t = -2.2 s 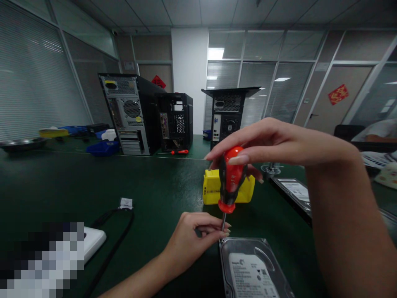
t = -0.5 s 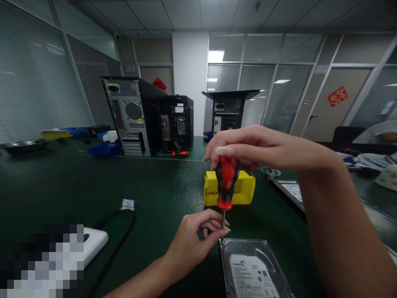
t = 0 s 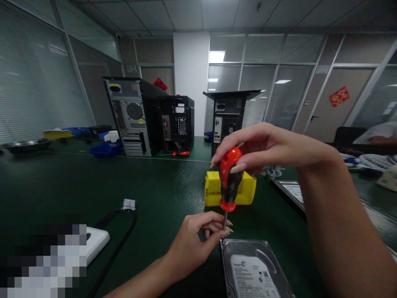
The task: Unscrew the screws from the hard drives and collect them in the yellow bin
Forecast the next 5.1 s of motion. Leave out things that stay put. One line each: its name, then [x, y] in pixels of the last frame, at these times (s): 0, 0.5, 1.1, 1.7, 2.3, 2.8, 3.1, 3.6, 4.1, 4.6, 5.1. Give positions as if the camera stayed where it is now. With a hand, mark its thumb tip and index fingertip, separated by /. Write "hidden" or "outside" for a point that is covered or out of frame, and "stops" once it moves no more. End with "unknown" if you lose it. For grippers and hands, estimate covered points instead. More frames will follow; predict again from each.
red and black screwdriver: [230, 187] [232, 196] [233, 189] [233, 188] [229, 188] [232, 184] [229, 184] [233, 184] [231, 187] [227, 188] [232, 194]
left hand: [229, 232]/[231, 227] [228, 238]/[227, 229] [229, 235]/[231, 232] [227, 233]/[232, 231] [229, 235]/[231, 231] [230, 231]/[233, 232] [229, 231]/[233, 238] [230, 232]/[236, 234] [229, 237]/[228, 230] [227, 234]/[229, 233] [227, 236]/[232, 236]
right hand: [237, 173]/[214, 164] [229, 195]/[221, 184] [232, 160]/[203, 161] [245, 163]/[222, 161] [224, 172]/[219, 166] [214, 158]/[221, 165] [226, 158]/[208, 163] [226, 167]/[221, 169] [206, 156]/[216, 176] [221, 166]/[206, 173] [223, 186]/[218, 187]

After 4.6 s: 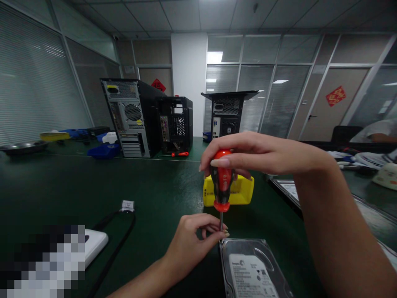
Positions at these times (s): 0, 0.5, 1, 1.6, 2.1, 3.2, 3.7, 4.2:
red and black screwdriver: [222, 188] [226, 193] [230, 195] [230, 189] [228, 194] [237, 199] [235, 192] [237, 191]
left hand: [225, 233]/[227, 232] [225, 235]/[229, 235] [226, 234]/[231, 234] [226, 234]/[232, 231] [228, 240]/[226, 228] [226, 239]/[228, 239] [231, 243]/[233, 235] [238, 287]/[236, 238]
right hand: [216, 166]/[201, 174] [217, 186]/[214, 187] [247, 188]/[220, 180] [230, 184]/[222, 173] [216, 186]/[223, 192] [239, 174]/[196, 172] [229, 167]/[209, 173] [235, 171]/[219, 172]

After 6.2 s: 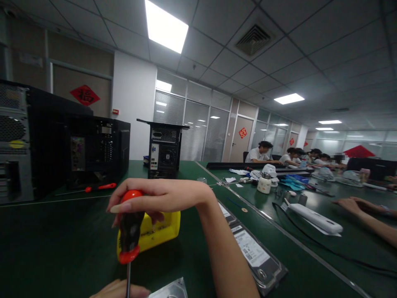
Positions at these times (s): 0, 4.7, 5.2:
red and black screwdriver: [130, 238] [118, 243] [111, 250]
right hand: [117, 213]/[115, 212] [102, 228]/[98, 225] [111, 226]/[91, 233]

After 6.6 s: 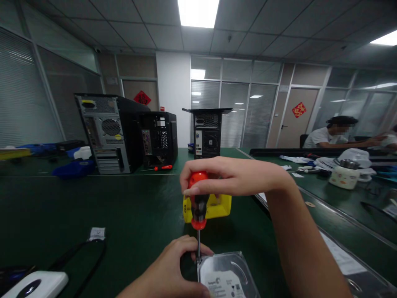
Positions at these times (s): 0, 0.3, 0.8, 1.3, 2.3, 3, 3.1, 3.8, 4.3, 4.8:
red and black screwdriver: [198, 210] [200, 210] [204, 209] [210, 205] [206, 212] [202, 209] [203, 208] [204, 213] [269, 161] [284, 154]
left hand: outside/[211, 257] outside/[213, 256] outside/[214, 257] outside/[214, 258] outside/[214, 256] outside/[213, 256] outside/[214, 257] outside/[214, 256] [199, 214]/[207, 218] [207, 211]/[210, 214]
right hand: [190, 193]/[186, 195] [188, 201]/[189, 199] [196, 180]/[193, 192] [198, 178]/[205, 192] [185, 199]/[186, 200] [186, 186]/[190, 193] [184, 188]/[195, 193] [191, 202]/[187, 188] [281, 133]/[269, 131] [295, 122]/[288, 123]

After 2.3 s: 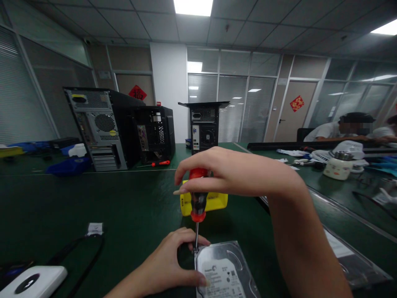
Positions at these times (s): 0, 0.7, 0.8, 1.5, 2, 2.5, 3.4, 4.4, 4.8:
red and black screwdriver: [198, 204] [194, 201] [196, 200] [197, 204] [262, 152] [278, 144] [267, 153] [259, 172] [257, 171]
left hand: [209, 289]/[210, 246] [207, 287]/[209, 246] [207, 287]/[210, 247] [209, 289]/[210, 246] [195, 207]/[203, 210] [204, 204]/[207, 207] [205, 203]/[207, 207] [240, 238]/[240, 244] [237, 240]/[240, 245]
right hand: [177, 191]/[180, 193] [177, 179]/[183, 186] [175, 181]/[188, 186] [183, 194]/[180, 180] [274, 122]/[263, 121] [289, 111]/[282, 113] [270, 128]/[262, 127] [254, 155]/[244, 149] [255, 156]/[244, 150]

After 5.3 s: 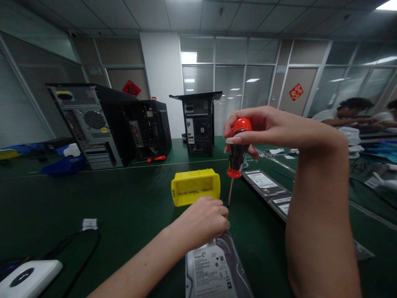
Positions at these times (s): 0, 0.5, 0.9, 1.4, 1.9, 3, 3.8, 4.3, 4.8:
red and black screwdriver: [236, 160] [240, 169] [240, 174] [231, 177] [231, 179] [232, 179] [233, 179] stops
left hand: [224, 229]/[225, 233] [223, 230]/[227, 235] [222, 231]/[228, 229] [224, 230]/[231, 234] [226, 230]/[231, 234] [228, 231]/[234, 232] [227, 231]/[231, 230] stops
right hand: [231, 145]/[225, 140] [232, 152]/[228, 150] [233, 159]/[232, 157] [224, 162]/[221, 161] [221, 164]/[219, 164] [225, 166]/[222, 164] [231, 168]/[225, 164] stops

